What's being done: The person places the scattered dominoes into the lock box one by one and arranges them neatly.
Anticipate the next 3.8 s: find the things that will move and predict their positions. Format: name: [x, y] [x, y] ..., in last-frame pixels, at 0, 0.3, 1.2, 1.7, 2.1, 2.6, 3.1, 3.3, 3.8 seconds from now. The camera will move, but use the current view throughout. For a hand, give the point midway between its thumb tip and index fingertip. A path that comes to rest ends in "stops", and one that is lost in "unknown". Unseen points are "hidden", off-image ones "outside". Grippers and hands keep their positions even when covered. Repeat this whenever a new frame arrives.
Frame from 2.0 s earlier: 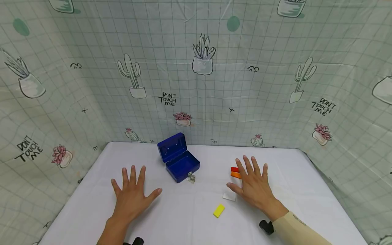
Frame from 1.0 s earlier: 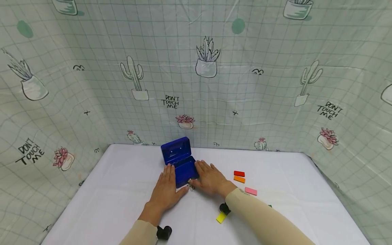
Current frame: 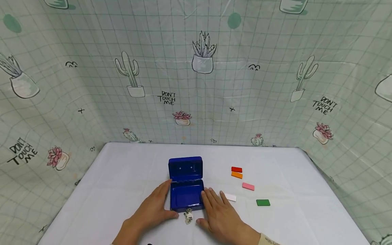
yellow domino: hidden hidden [220, 211] [221, 210] [219, 200] [187, 192] [179, 191] [177, 191] [175, 195]

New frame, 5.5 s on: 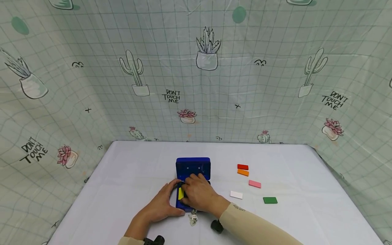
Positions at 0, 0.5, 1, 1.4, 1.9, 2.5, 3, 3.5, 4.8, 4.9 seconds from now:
white domino: [236, 195] [236, 195] [236, 195] [237, 195] [239, 197] [241, 198] [241, 197] [241, 195] [201, 188] [197, 187]
right hand: [185, 193] [184, 190] [190, 188] [217, 190] [231, 196] [246, 197] [243, 197] [243, 194] [205, 187] [201, 187]

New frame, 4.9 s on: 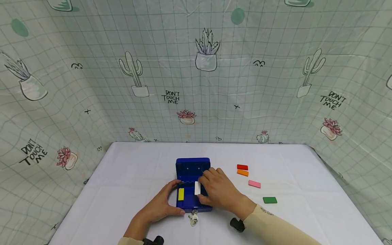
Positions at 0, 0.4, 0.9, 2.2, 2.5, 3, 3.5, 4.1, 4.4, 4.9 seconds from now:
white domino: [197, 188] [191, 188] [189, 188] [186, 193] stops
right hand: [201, 187] [194, 187] [192, 188] [190, 193] [189, 193] [189, 191] [202, 189] [241, 188] [255, 195] [265, 206]

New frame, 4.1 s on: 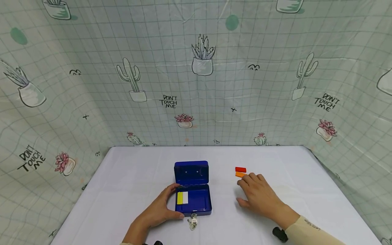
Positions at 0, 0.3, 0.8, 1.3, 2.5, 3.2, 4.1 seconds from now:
green domino: [268, 202] [267, 203] [267, 204] [274, 205] [266, 199] [254, 193] [227, 187]
right hand: [239, 190] [254, 197] [263, 208] [276, 207] [268, 198] [257, 192] [231, 185]

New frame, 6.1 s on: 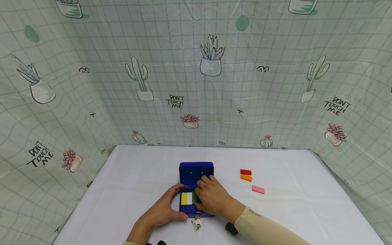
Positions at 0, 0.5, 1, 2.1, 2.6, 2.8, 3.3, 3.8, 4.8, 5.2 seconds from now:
pink domino: [258, 189] [258, 189] [258, 189] hidden [255, 188] [257, 189] [261, 193] [258, 192] [253, 188] [248, 186]
right hand: [198, 197] [198, 197] [197, 195] [251, 188] [254, 189] [256, 193] [264, 194] [262, 191] [256, 187] [251, 185]

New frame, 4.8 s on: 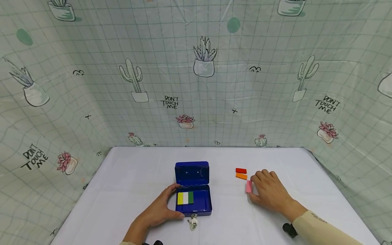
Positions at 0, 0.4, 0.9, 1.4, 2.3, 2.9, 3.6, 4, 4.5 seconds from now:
pink domino: [248, 186] [242, 184] [229, 184] [212, 188] [196, 195] stops
right hand: [251, 186] [246, 183] [234, 183] [216, 187] [200, 194] [198, 195] [197, 195] [198, 195] [202, 191]

